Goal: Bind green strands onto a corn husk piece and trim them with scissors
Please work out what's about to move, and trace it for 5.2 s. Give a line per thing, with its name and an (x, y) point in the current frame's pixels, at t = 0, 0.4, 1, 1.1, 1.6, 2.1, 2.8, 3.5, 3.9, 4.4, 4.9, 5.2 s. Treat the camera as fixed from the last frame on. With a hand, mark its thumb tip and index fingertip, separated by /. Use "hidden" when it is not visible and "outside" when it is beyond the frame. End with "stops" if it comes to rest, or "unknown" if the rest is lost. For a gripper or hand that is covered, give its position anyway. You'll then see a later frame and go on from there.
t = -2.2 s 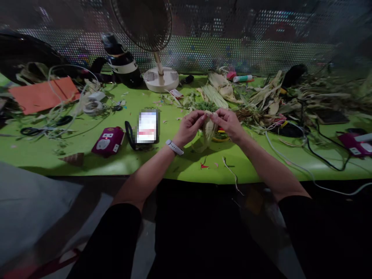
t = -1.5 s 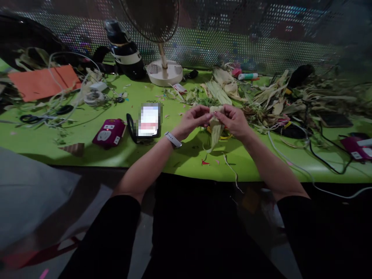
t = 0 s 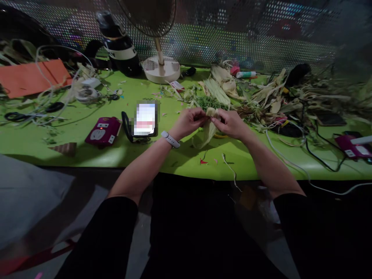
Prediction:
narrow corn husk strip: (209, 128) (206, 128) (196, 114) (199, 119) (203, 129) (200, 130) (200, 123) (175, 93) (169, 89) (166, 93) (172, 96) (175, 96)
wide corn husk leaf: (210, 129) (211, 125) (272, 86) (275, 83) hidden hidden hidden hidden hidden hidden hidden hidden
thin corn husk sliver: hidden hidden hidden hidden hidden (207, 114) (290, 64) hidden hidden hidden hidden hidden
yellow and red scissors: (220, 133) (220, 133) (220, 133) (220, 133) (220, 133) (220, 133) (220, 133) (214, 124) (217, 124) (224, 125) (215, 120) (215, 119)
left hand: (210, 121)/(205, 123) (204, 119)/(202, 123) (193, 101)/(189, 104) (200, 104)/(195, 107) (210, 116)/(204, 115) (209, 121)/(207, 119) (203, 125)/(200, 122) (184, 86)/(181, 90) (183, 87)/(180, 91) (177, 84)/(174, 91) (183, 88)/(176, 97) (185, 89)/(178, 97)
right hand: (210, 121)/(215, 124) (212, 119)/(212, 119) (280, 54)/(267, 66) (257, 67)/(251, 75) (203, 110)/(205, 108) (210, 102)/(213, 102) (308, 55)/(301, 58) (224, 132)/(224, 126) (229, 129)/(230, 126) (224, 136)/(229, 135) (209, 129)/(216, 129) (210, 127)/(217, 128)

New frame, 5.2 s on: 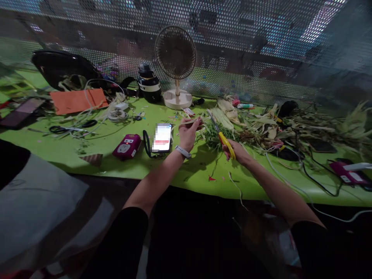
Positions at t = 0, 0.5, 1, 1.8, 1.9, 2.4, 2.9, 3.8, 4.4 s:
narrow corn husk strip: (191, 121) (192, 122) (209, 132) (209, 134) (207, 134) (210, 119) (207, 119) (209, 120) (210, 122)
yellow and red scissors: (224, 140) (228, 138) (229, 146) (228, 150) hidden hidden hidden (227, 149) (226, 150)
left hand: (200, 117)/(194, 122) (202, 118)/(194, 121) (216, 135)/(215, 125) (204, 125)/(200, 120) (201, 123)/(197, 119) (212, 123)/(210, 131) (216, 126)/(211, 132) (216, 132)/(210, 133) (219, 134)/(213, 136)
right hand: (218, 147)/(224, 148) (224, 139)/(230, 146) (219, 134)/(221, 143) (214, 144)/(218, 145) (213, 145)/(218, 146) (214, 134)/(217, 137) (212, 142)/(215, 139) (214, 142)/(214, 138) (217, 137)/(218, 138)

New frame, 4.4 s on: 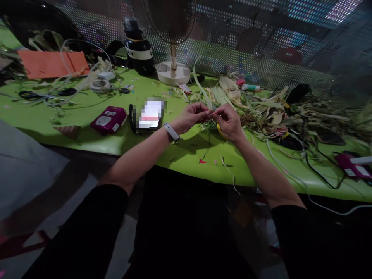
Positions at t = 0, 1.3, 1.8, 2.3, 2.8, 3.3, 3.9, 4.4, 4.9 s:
narrow corn husk strip: (205, 96) (204, 97) (203, 93) (200, 102) (205, 102) stops
left hand: (215, 112)/(207, 114) (212, 115)/(208, 113) (212, 116)/(212, 112) (212, 118)/(211, 110) stops
right hand: (211, 114)/(213, 117) (211, 116)/(214, 116) (211, 114)/(217, 109) (211, 114)/(214, 114) (209, 115)/(214, 117) (211, 120)/(213, 114) (211, 122)/(211, 121) stops

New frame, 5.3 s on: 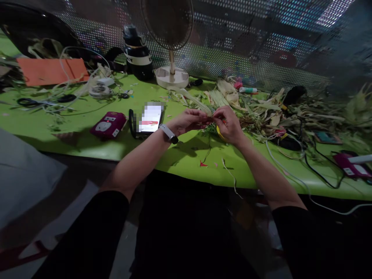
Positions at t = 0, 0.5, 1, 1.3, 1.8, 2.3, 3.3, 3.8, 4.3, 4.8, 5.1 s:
narrow corn husk strip: (199, 104) (210, 108) (208, 109) (206, 106) (217, 99) (221, 101) (210, 100) (209, 98) (209, 111) (209, 111) (210, 107)
yellow and red scissors: (220, 131) (220, 132) (221, 133) (221, 134) (223, 133) (222, 133) (220, 132) (232, 130) (220, 128) (219, 125) (218, 125)
left hand: (208, 119)/(206, 118) (213, 122)/(210, 118) (212, 119)/(209, 119) (211, 120)/(208, 120) (211, 127)/(210, 126) (215, 128)/(213, 129) (213, 118)/(209, 120) (213, 115)/(209, 120) (212, 115)/(206, 122) (212, 117)/(206, 123) (210, 113)/(205, 121)

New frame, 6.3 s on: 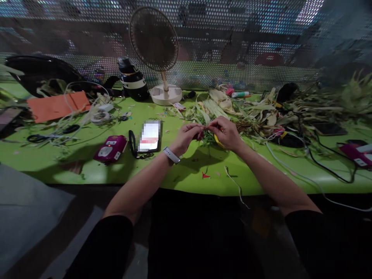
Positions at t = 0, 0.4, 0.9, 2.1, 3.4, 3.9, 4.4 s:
narrow corn husk strip: (204, 115) (205, 115) (211, 119) (198, 125) (184, 122) (179, 123) (184, 126)
yellow and red scissors: (217, 139) (219, 140) (220, 140) (224, 143) (229, 128) (225, 134) (226, 133)
left hand: (206, 127)/(205, 132) (210, 130)/(209, 130) (209, 130)/(207, 132) (210, 128)/(206, 133) (195, 118)/(194, 117) (190, 113)/(189, 112) (195, 118)/(195, 117)
right hand: (207, 127)/(209, 129) (206, 127)/(211, 122) (208, 122)/(213, 127) (207, 135)/(211, 135) (224, 127)/(227, 135) (218, 136)/(222, 141) unknown

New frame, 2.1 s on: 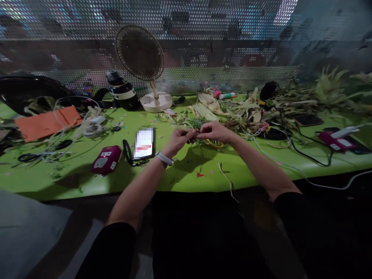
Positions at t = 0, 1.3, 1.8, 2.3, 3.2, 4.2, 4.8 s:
narrow corn husk strip: (189, 129) (175, 127) (171, 128) (175, 130) (190, 128) (196, 127) (198, 124)
yellow and red scissors: (213, 143) (215, 129) (212, 134) (214, 133) (216, 132) stops
left hand: (200, 130)/(197, 135) (185, 122)/(185, 121) (180, 118)/(179, 117) (186, 122)/(185, 121) (193, 125)/(190, 122) (202, 131)/(198, 128) (200, 130)/(200, 133)
right hand: (198, 137)/(202, 136) (212, 128)/(217, 135) (207, 137)/(213, 142) unknown

